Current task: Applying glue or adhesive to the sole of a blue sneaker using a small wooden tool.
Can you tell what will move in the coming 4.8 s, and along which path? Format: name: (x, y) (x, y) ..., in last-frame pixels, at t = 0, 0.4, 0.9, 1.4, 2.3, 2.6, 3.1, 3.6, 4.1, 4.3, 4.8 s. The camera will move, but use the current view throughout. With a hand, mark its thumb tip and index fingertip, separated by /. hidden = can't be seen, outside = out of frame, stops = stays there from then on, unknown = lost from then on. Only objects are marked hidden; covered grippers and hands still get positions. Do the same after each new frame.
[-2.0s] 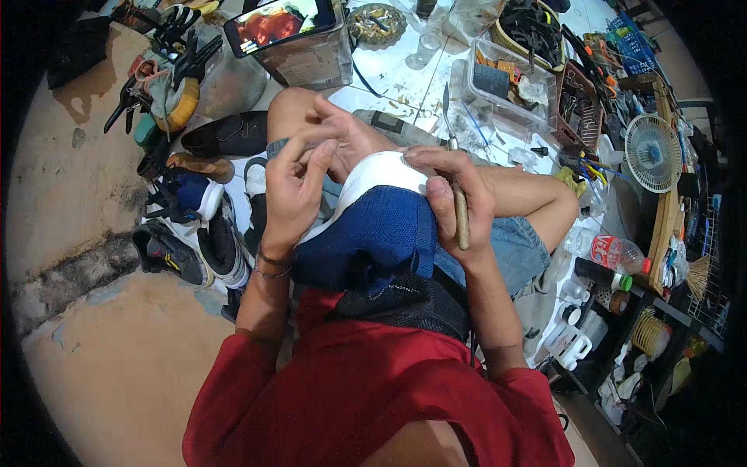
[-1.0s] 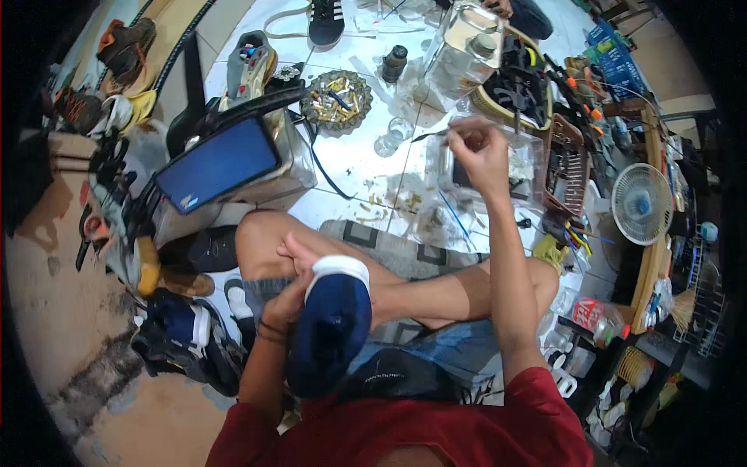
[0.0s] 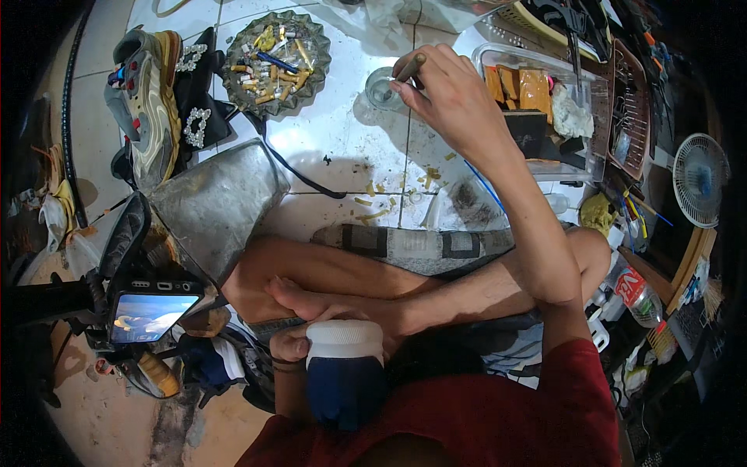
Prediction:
blue sneaker with white sole: (345, 374) (343, 371) (340, 371) (329, 364) (356, 374) (399, 444) outside outside stops
wooden-handled palette knife: (405, 72) (423, 60) (400, 75) (396, 45) (604, 273) (567, 397) outside outside outside outside outside
left hand: (324, 307)/(368, 303) (314, 296)/(359, 298) (318, 311)/(363, 315) (312, 308)/(358, 312) (317, 370)/(338, 311) (392, 465)/(396, 404) (425, 457)/(410, 441) (433, 460)/(426, 449) stops
right hand: (399, 94)/(411, 71) (404, 82)/(424, 65) (396, 96)/(411, 72) (391, 71)/(408, 60) (598, 261)/(594, 244) (571, 402)/(567, 382) outside outside outside/(470, 459) (457, 466)/(462, 465) outside/(474, 466)

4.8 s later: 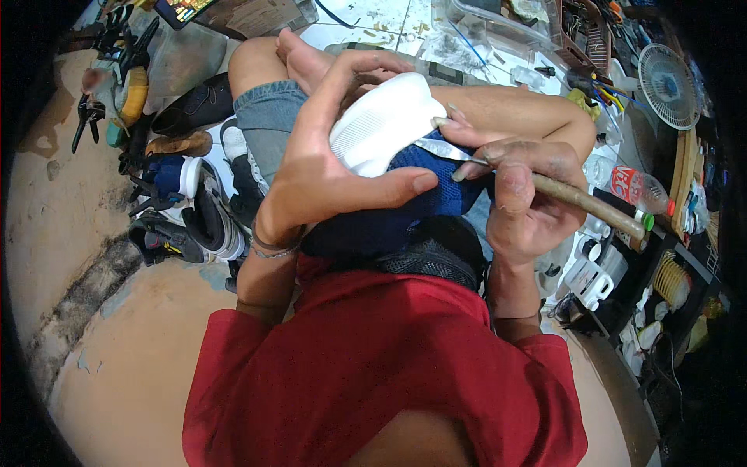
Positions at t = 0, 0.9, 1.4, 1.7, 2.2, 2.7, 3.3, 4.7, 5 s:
blue sneaker with white sole: (391, 163) (389, 164) (385, 165) (378, 166) (366, 172) (372, 184) (376, 131) (373, 157) (368, 161)
wooden-handled palette knife: (537, 182) (531, 150) (527, 146) (525, 153) (523, 154) (519, 126) (497, 78) (485, 126) (482, 145)
left hand: (426, 184)/(407, 66) (423, 182)/(394, 65) (419, 186)/(387, 65) (416, 189)/(388, 70) (409, 196)/(382, 79) (419, 160)/(396, 76) (360, 56)/(371, 46) (347, 69)/(385, 65) (341, 75)/(385, 69)
right hand: (495, 161)/(502, 151) (515, 139)/(497, 135) (502, 135)/(487, 133) (475, 144)/(473, 137) (481, 149)/(465, 137) (472, 116)/(463, 114) (462, 73)/(457, 68) (462, 134)/(468, 116) (460, 147)/(465, 132)

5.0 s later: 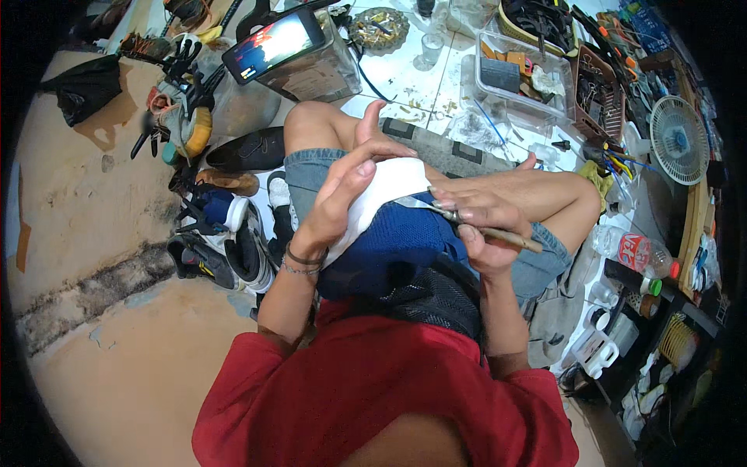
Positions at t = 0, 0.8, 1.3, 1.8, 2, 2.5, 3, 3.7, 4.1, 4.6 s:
blue sneaker with white sole: (385, 231) (379, 228) (399, 244) (415, 265) (415, 265) (415, 265) (397, 247) (391, 242) (390, 263) (387, 260)
wooden-handled palette knife: (473, 225) (471, 231) (476, 158) (484, 173) (494, 175) (487, 176) (473, 155) (456, 32) (443, 46) (441, 46)
left hand: (367, 165)/(404, 155) (377, 159)/(411, 152) (399, 179)/(400, 141) (224, 127)/(237, 129) (204, 102)/(218, 100) (225, 143)/(237, 133) (323, 167)/(325, 145) (397, 150)/(428, 169) (391, 163)/(433, 182) (391, 151)/(435, 177)
right hand: (456, 227)/(459, 215) (452, 226)/(454, 220) (495, 147)/(465, 124) (502, 163)/(475, 164) (510, 166)/(484, 167) (498, 160)/(469, 163) (478, 138)/(449, 130) (446, 32)/(453, 36) (434, 51)/(445, 48) (433, 54)/(446, 49)

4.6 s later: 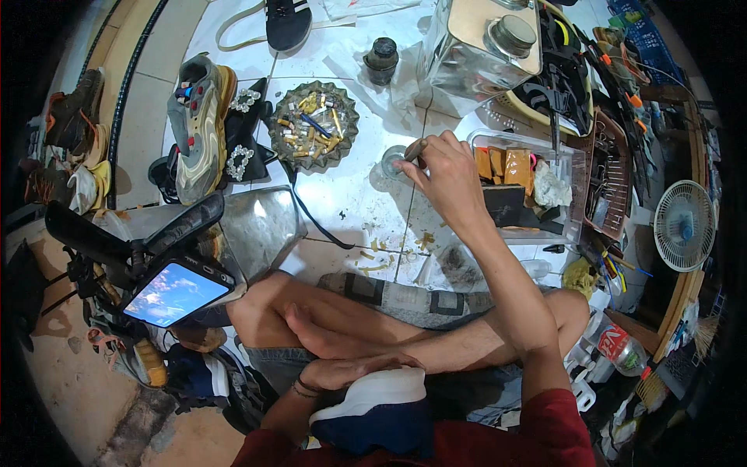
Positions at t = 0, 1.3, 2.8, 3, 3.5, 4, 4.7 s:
wooden-handled palette knife: (412, 152) (412, 150) (422, 143) (424, 144) (436, 140) (444, 138) (440, 134)
right hand: (401, 169)/(419, 156) (398, 167)/(419, 159) (406, 155)/(425, 151) (407, 154)/(427, 153) (418, 146)/(432, 150) (427, 138)/(438, 149) (420, 140)/(438, 152)

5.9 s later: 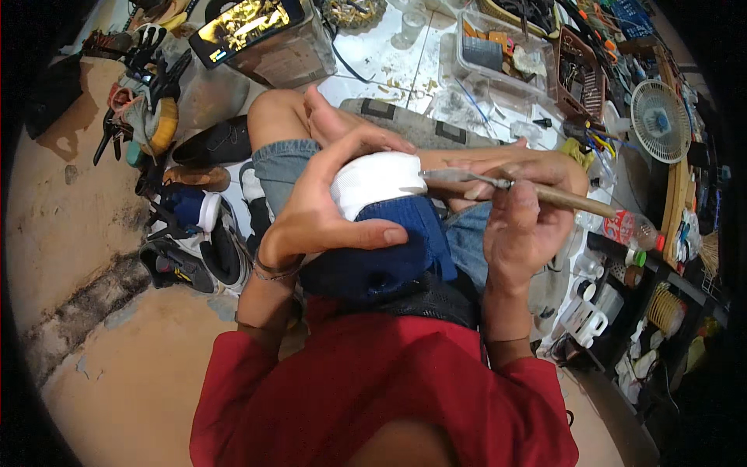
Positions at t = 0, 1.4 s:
wooden-handled palette knife: (523, 189) (498, 234)
right hand: (517, 183)/(519, 169) (450, 222)/(458, 222)

